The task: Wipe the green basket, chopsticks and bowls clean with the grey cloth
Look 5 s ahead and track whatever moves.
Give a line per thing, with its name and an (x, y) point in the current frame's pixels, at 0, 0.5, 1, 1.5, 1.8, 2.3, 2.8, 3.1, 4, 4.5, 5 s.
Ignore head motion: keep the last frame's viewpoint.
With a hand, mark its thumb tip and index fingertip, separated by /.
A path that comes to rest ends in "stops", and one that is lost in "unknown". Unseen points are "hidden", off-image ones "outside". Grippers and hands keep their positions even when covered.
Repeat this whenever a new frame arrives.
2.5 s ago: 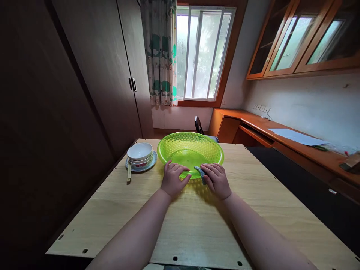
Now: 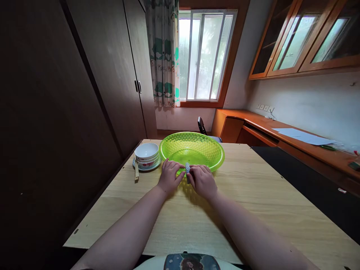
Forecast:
grey cloth: (188, 170) (198, 174) (188, 174) (197, 175) (195, 176) (192, 177) (202, 175) (196, 171) (198, 171) (199, 170) hidden
right hand: (188, 174)/(188, 170) (197, 170)/(196, 169) (190, 173)/(187, 168) (198, 171)/(196, 169) (196, 173)/(193, 169) (194, 174)/(191, 170) (204, 170)/(202, 170) (198, 172)/(198, 173) (202, 168)/(202, 171) (199, 170)/(200, 172) (202, 169)/(203, 171)

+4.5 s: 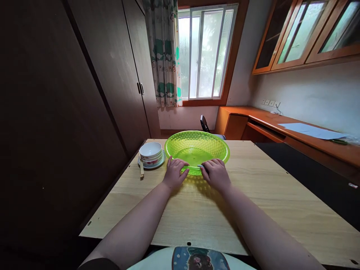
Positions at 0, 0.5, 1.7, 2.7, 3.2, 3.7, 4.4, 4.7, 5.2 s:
grey cloth: (201, 167) hidden (206, 164) (208, 163) (207, 164) (206, 164) (210, 163) (212, 163) (203, 165)
left hand: (188, 169)/(189, 166) (188, 168)/(189, 163) (188, 167)/(190, 165) (182, 165)/(185, 163) (190, 170)/(192, 165) (187, 167)/(189, 165) (187, 167)/(189, 165) (186, 167)/(188, 165) (189, 169)/(192, 163)
right hand: (201, 167)/(202, 168) (204, 165)/(205, 167) (207, 164)/(205, 165) (208, 163)/(207, 166) (208, 163)/(206, 165) (206, 164)/(205, 166) (210, 162)/(208, 165) (215, 160)/(212, 164) (203, 166)/(202, 167)

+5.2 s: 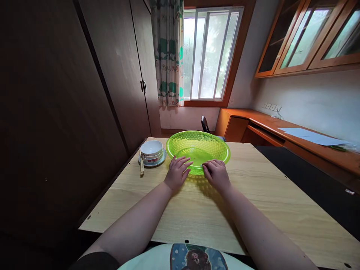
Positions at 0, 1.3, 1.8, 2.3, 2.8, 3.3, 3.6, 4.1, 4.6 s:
grey cloth: (203, 165) (206, 165) (210, 164) (208, 164) (206, 165) (205, 166) (212, 164) (205, 166) (210, 165)
left hand: (189, 169)/(193, 163) (191, 168)/(193, 165) (191, 169)/(193, 164) (195, 173)/(199, 166) (191, 169)/(194, 165) stops
right hand: (204, 166)/(202, 167) (206, 164)/(205, 167) (210, 162)/(209, 166) (208, 163)/(207, 165) (206, 165)/(205, 167) (206, 165)/(205, 168) (213, 161)/(211, 165) (206, 166)/(204, 168) (212, 163)/(209, 166)

